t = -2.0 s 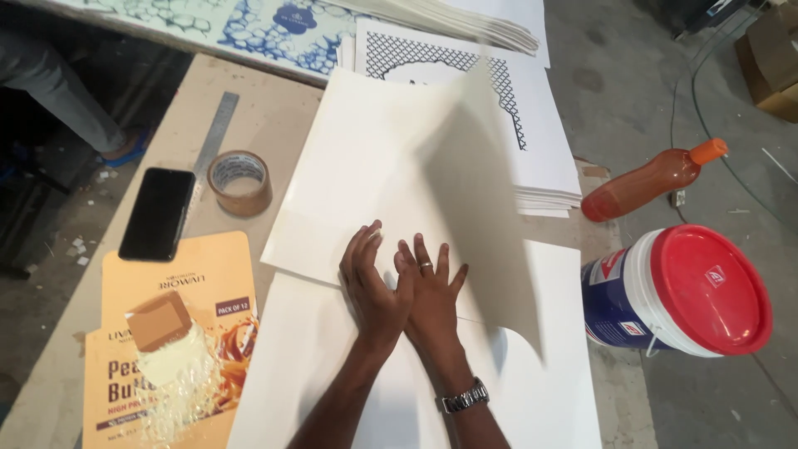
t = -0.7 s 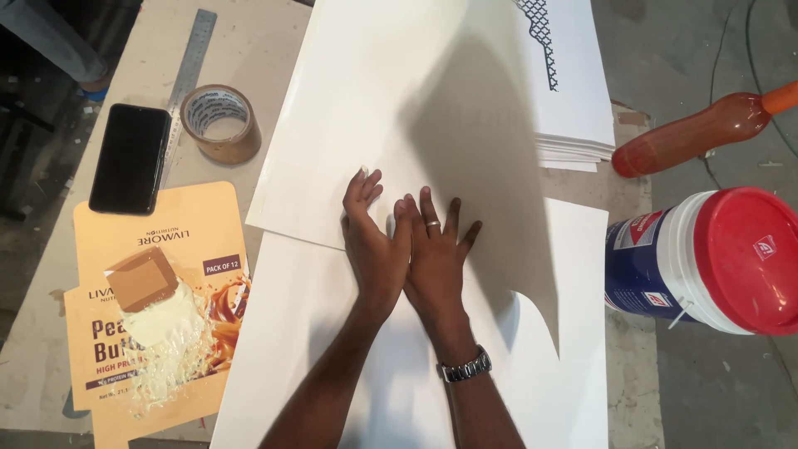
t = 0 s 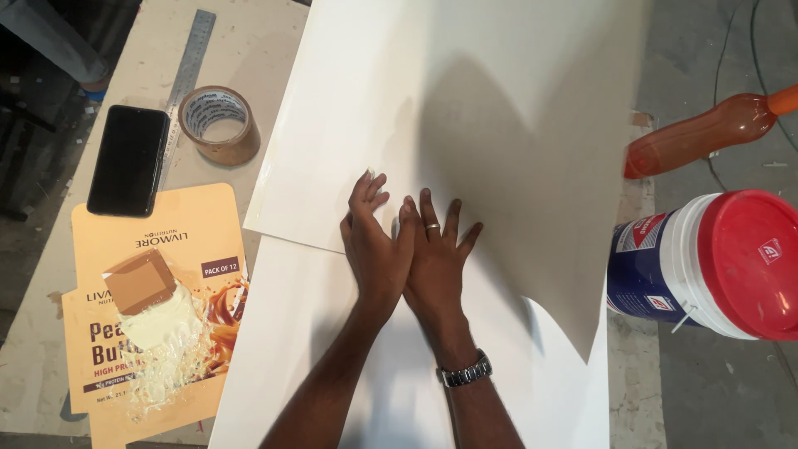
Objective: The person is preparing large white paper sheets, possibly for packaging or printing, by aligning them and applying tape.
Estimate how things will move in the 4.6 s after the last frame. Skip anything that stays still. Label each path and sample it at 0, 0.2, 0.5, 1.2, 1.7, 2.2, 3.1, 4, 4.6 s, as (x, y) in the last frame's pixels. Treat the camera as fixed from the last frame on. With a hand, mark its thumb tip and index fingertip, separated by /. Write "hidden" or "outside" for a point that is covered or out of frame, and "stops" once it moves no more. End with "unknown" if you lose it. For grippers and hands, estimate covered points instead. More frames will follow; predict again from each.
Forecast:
large white paper sheet with printed back: (443, 135) (431, 138) (444, 138) (458, 133) (440, 132) (424, 125) (449, 143) (456, 147) (433, 149)
left hand: (407, 210)/(369, 175) (407, 211)/(367, 175) (409, 208)/(369, 173) (409, 206)/(363, 167) (400, 211)/(371, 178) (359, 237)/(343, 200) (171, 415)/(138, 378) (171, 417)/(144, 406) (167, 418)/(154, 388)
right hand: (392, 243)/(411, 201) (390, 245)/(412, 203) (390, 245)/(410, 202) (394, 241)/(412, 201) (387, 246)/(412, 201) (407, 256)/(414, 199) (414, 254)/(422, 198) (417, 254)/(421, 197) (407, 253)/(417, 195)

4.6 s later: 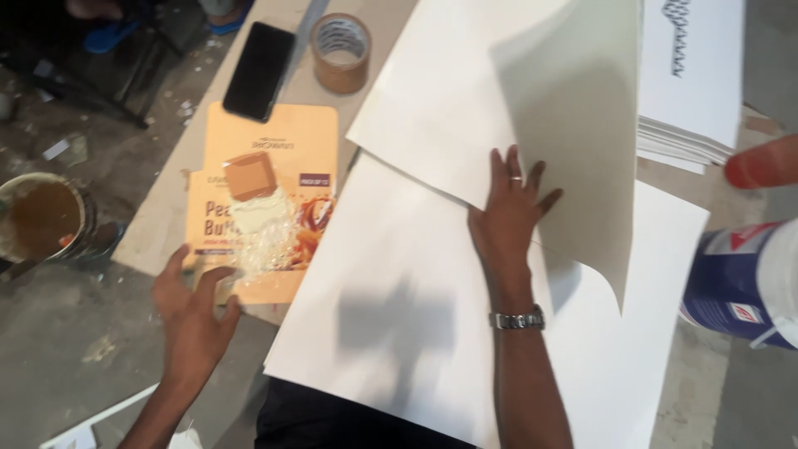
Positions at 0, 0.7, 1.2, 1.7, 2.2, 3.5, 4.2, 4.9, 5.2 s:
large white paper sheet with printed back: (530, 106) (566, 95) (551, 94) (532, 102) (519, 107) (513, 110) (527, 100) (527, 101) (535, 97)
left hand: (237, 303)/(232, 273) (183, 254)/(208, 234) (427, 162)/(427, 124) (463, 136)/(455, 114) (469, 130)/(461, 105) (464, 132)/(453, 94) (464, 136)/(451, 99) (469, 146)/(457, 103) (475, 149)/(463, 103)
right hand: (477, 208)/(501, 152) (476, 209)/(500, 152) (472, 208)/(497, 153) (461, 207)/(485, 152) (463, 204)/(488, 147) (462, 204)/(486, 148) (466, 205)/(506, 149) (549, 180)/(578, 166) (543, 180)/(580, 162)

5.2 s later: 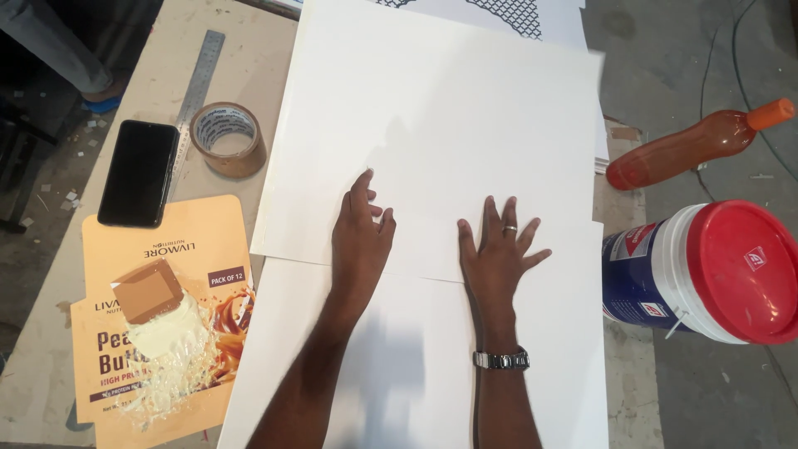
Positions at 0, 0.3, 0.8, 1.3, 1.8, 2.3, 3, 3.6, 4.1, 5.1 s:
large white paper sheet with printed back: (434, 152) (438, 145) (447, 136) (448, 137) (442, 147) (449, 171) (449, 160) (453, 143) (460, 133) (452, 163)
left hand: (389, 213)/(367, 172) (391, 215)/(372, 173) (393, 214)/(374, 175) (392, 213)/(375, 178) (366, 201)/(342, 163) (306, 182)/(268, 167) (300, 176)/(257, 155) (411, 230)/(369, 178) (410, 229)/(364, 177) (413, 219)/(385, 172)
right hand: (462, 225)/(491, 200) (454, 226)/(489, 201) (450, 225)/(488, 199) (446, 226)/(484, 199) (448, 225)/(486, 199) (450, 223)/(490, 195) (450, 222)/(486, 198) (448, 226)/(487, 202) (401, 262)/(451, 201) (406, 265)/(434, 211)

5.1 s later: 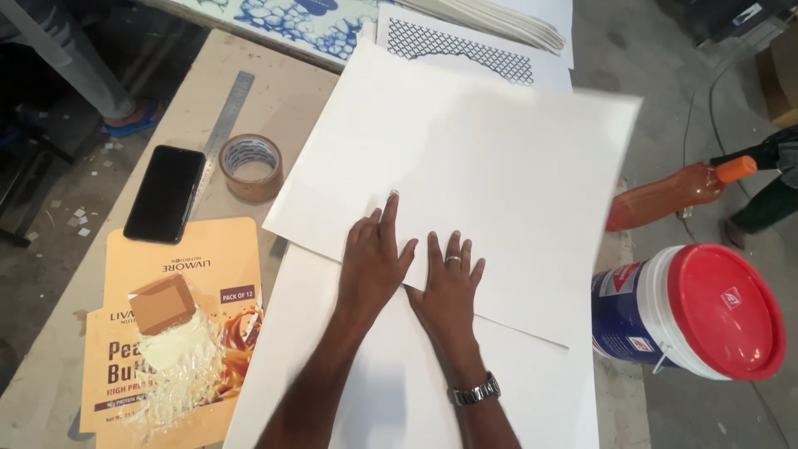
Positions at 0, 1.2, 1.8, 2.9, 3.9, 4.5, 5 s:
large white paper sheet with printed back: (451, 190) (448, 169) (442, 167) (442, 168) (446, 171) (450, 160) (450, 155)
left hand: (414, 241)/(389, 195) (395, 236)/(369, 197) (388, 236)/(378, 210) (316, 204)/(339, 216) (326, 203)/(344, 218) (338, 203)/(358, 211) (341, 201)/(358, 206)

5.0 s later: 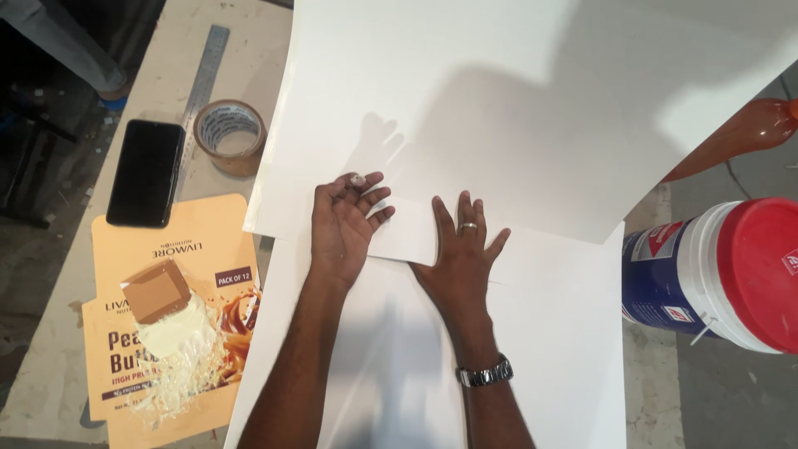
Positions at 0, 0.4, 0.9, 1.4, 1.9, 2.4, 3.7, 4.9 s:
large white paper sheet with printed back: (461, 122) (462, 123) (461, 115) (452, 81) (432, 30) hidden hidden hidden
left hand: (338, 181)/(357, 185) (344, 179)/(361, 184) (402, 203)/(397, 189) (420, 221)/(391, 190) (404, 216)/(382, 188) (329, 203)/(321, 191) (212, 255)/(224, 240) (225, 227)/(236, 219)
right hand: (405, 264)/(438, 200) (406, 263)/(431, 198) (405, 255)/(428, 195) (408, 203)/(431, 157) (418, 166)/(439, 137) (352, 259)/(351, 232) (263, 245)/(274, 243) (267, 254)/(274, 242)

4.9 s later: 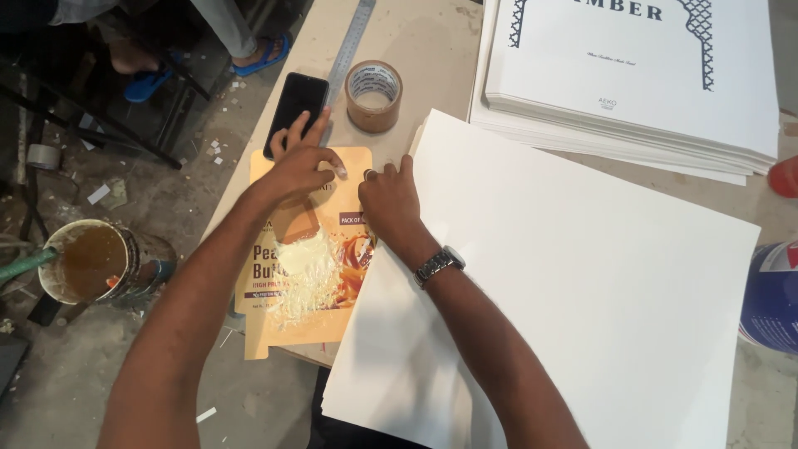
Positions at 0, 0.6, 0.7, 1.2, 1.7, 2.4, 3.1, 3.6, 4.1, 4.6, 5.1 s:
left hand: (331, 183)/(341, 177) (328, 197)/(344, 164) (331, 199)/(343, 164) (321, 211)/(329, 181) (326, 212)/(330, 194) (333, 203)/(358, 196) (366, 230)/(363, 201) (267, 354)/(284, 322) (247, 338)/(251, 313) (258, 271)/(272, 252) (272, 303)/(265, 282)
right hand: (367, 211)/(374, 201) (369, 211)/(377, 199) (369, 207)/(376, 197) (376, 197)/(379, 199) (376, 195)/(378, 192) (373, 203)/(381, 193) (385, 190)/(386, 192) (380, 189)/(383, 190) (349, 187)/(338, 190) (338, 186)/(326, 185) (342, 187)/(330, 182)

